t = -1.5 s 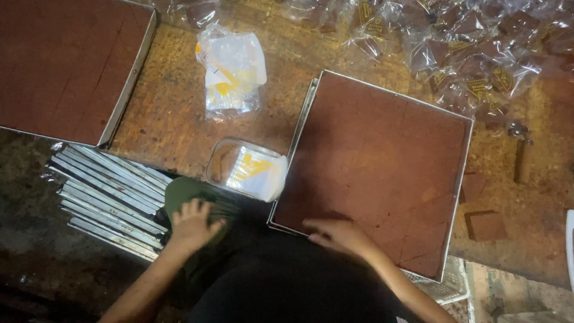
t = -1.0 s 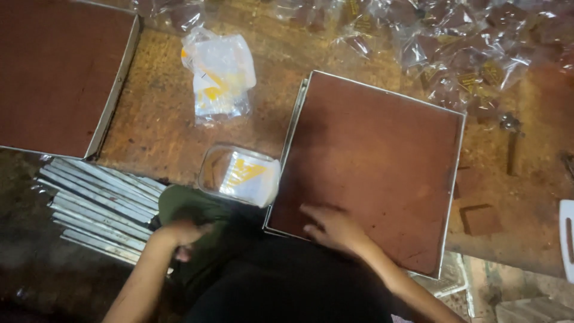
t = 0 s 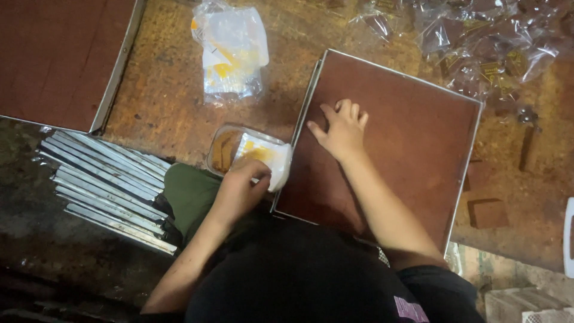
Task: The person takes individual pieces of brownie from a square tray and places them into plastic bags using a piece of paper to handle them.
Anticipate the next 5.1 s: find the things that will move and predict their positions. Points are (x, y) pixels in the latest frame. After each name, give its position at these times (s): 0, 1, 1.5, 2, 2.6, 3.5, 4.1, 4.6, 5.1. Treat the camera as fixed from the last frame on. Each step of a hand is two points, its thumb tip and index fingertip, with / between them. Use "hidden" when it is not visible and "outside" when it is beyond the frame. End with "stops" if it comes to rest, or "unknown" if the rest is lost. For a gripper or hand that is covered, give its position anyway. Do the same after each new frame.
brownie piece: (325, 126) (311, 180) hidden hidden hidden hidden hidden hidden hidden
brownie piece: hidden (341, 182) (341, 182) (340, 172) (313, 169) hidden hidden hidden hidden
brownie piece: hidden hidden hidden hidden hidden (312, 147) (368, 186) (336, 182) hidden
clear plastic bag with yellow print: hidden hidden (265, 158) (264, 157) (301, 154) hidden hidden hidden hidden
clear plastic bag with yellow print: hidden hidden hidden hidden hidden (264, 158) (297, 170) (336, 182) hidden
left hand: (272, 179)/(272, 173) (298, 193)/(310, 166) (276, 181)/(277, 180) (279, 182)/(281, 172) (309, 193)/(324, 166) (271, 181)/(281, 168) (292, 182)/(310, 161) (322, 201)/(332, 184) (278, 180)/(278, 176)
right hand: (311, 126)/(323, 110) (325, 202)/(311, 190) (363, 161)/(360, 143) (339, 186)/(338, 170) (314, 180)/(315, 157) (312, 160)/(315, 134) (355, 184)/(361, 171) (344, 185)/(339, 166) (336, 218)/(337, 191)

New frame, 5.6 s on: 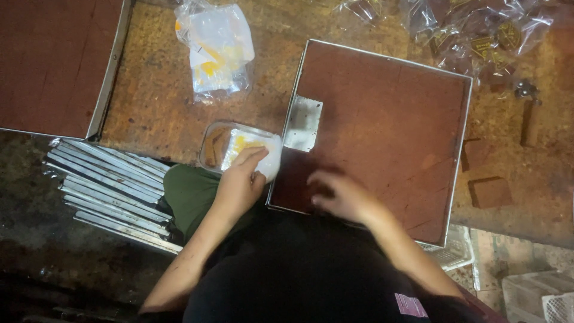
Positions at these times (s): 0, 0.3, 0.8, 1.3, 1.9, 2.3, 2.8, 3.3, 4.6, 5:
brownie piece: (323, 187) (298, 162) hidden hidden hidden hidden hidden hidden hidden hidden
brownie piece: hidden hidden hidden (291, 163) (374, 153) (323, 173) hidden hidden hidden hidden
brownie piece: hidden hidden hidden hidden (338, 155) (332, 156) (326, 157) (296, 163) hidden hidden
left hand: (257, 175)/(268, 152) (281, 178)/(293, 147) (270, 170)/(264, 170) (260, 160)/(261, 158) (270, 171)/(279, 153) (317, 196)/(325, 186) (261, 166)/(266, 160) (279, 177)/(288, 146) (266, 165)/(269, 161) (263, 164)/(265, 160)
right hand: (311, 199)/(307, 179) (304, 184)/(289, 162) (330, 123)/(330, 112) (282, 185)/(272, 160) (365, 161)/(373, 140) (323, 171)/(315, 162) (318, 172)/(325, 148) (307, 183)/(294, 162) (285, 194)/(282, 165) (294, 140)/(280, 125)

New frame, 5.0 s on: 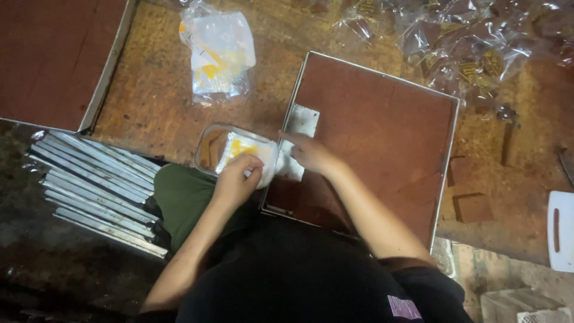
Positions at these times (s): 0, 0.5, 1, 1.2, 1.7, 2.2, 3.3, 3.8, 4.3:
clear plastic bag with yellow print: (249, 153) (251, 152) (250, 151) (251, 151) (251, 151) (250, 153) (261, 157) (325, 56) hidden
left hand: (261, 168)/(263, 164) (262, 167)/(265, 165) (263, 168)/(265, 165) (262, 169)/(265, 166) (263, 169)/(265, 167) (260, 171)/(263, 171) (266, 173)/(272, 147) (262, 179)/(267, 175) (266, 179)/(275, 153)
right hand: (292, 147)/(279, 132) (363, 163)/(348, 150) (353, 179)/(343, 160) (301, 159)/(288, 150) (326, 170)/(306, 155) (420, 200)/(418, 213) (301, 174)/(285, 162) (330, 146)/(325, 138) (294, 165)/(292, 149)

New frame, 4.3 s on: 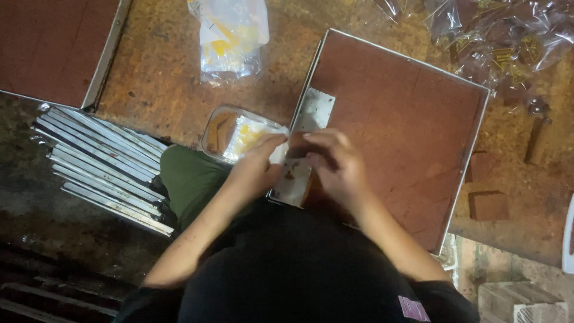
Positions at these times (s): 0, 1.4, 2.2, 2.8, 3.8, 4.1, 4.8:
brownie piece: hidden hidden (350, 111) (292, 138) hidden hidden hidden
brownie piece: hidden hidden hidden (347, 136) (336, 118) (331, 152) (312, 152)
clear plastic bag with yellow print: hidden hidden (260, 139) (288, 133) hidden hidden hidden
clear plastic bag with yellow print: hidden hidden hidden hidden (264, 139) (275, 142) (315, 159)
left hand: (277, 168)/(288, 140) (314, 160)/(332, 132) (276, 164)/(281, 157) (323, 172)/(341, 153) (282, 165)/(294, 144) (288, 176)/(301, 153) (323, 209)/(335, 192)
right hand: (309, 155)/(308, 138) (326, 168)/(317, 153) (352, 129)/(354, 106) (323, 181)/(321, 158) (346, 132)/(355, 112) (339, 161)/(335, 151) (333, 170)/(334, 148)

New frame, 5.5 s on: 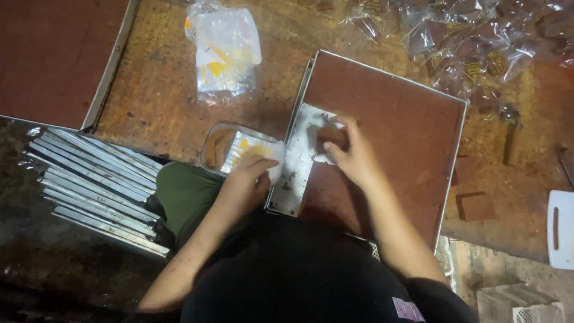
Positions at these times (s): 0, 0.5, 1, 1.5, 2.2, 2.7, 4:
brownie piece: (332, 137) (295, 165) hidden hidden hidden hidden hidden
brownie piece: hidden hidden (327, 176) (326, 161) hidden hidden hidden
brownie piece: hidden hidden hidden hidden (330, 182) (349, 166) hidden
clear plastic bag with yellow print: (258, 153) (297, 161) (360, 100) hidden hidden hidden hidden
clear plastic bag with yellow print: hidden (251, 154) (253, 153) (261, 150) (365, 92) hidden hidden
left hand: (269, 175)/(279, 165) (316, 205)/(330, 189) (273, 177)/(274, 167) (277, 172)/(277, 169) (278, 174)/(277, 156) (272, 171)/(272, 169) (271, 167)/(272, 163)
right hand: (324, 146)/(335, 118) (315, 178)/(315, 149) (368, 147)/(370, 121) (329, 171)/(320, 155) (366, 147)/(379, 114) (345, 175)/(353, 152) (324, 207)/(321, 194)

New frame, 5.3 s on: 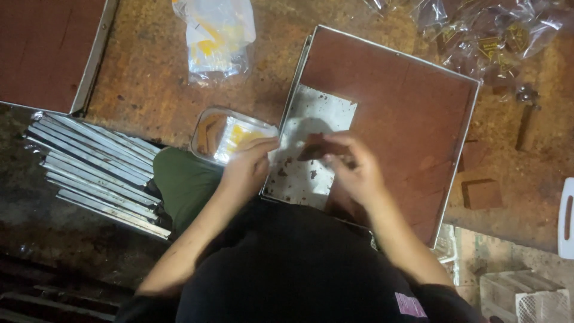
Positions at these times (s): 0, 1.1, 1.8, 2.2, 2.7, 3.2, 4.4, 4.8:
brownie piece: hidden hidden hidden (297, 125) (297, 130) (285, 145) hidden hidden
clear plastic bag with yellow print: hidden (246, 139) (246, 139) (246, 137) (247, 140) (287, 143) hidden hidden
clear plastic bag with yellow print: hidden hidden hidden hidden hidden (242, 144) (308, 159) hidden
left hand: (265, 155)/(279, 147) (263, 156)/(266, 156) (262, 154)/(265, 154) (263, 150)/(265, 151) (253, 156)/(265, 139) (299, 196)/(317, 170) (291, 163)/(295, 159) (263, 156)/(268, 153)
right hand: (327, 157)/(328, 137) (310, 73)/(330, 40) (314, 60)/(329, 43) (292, 132)/(307, 115) (307, 137)/(306, 126) (309, 147)/(311, 142) (330, 153)/(316, 146) (329, 161)/(327, 140)

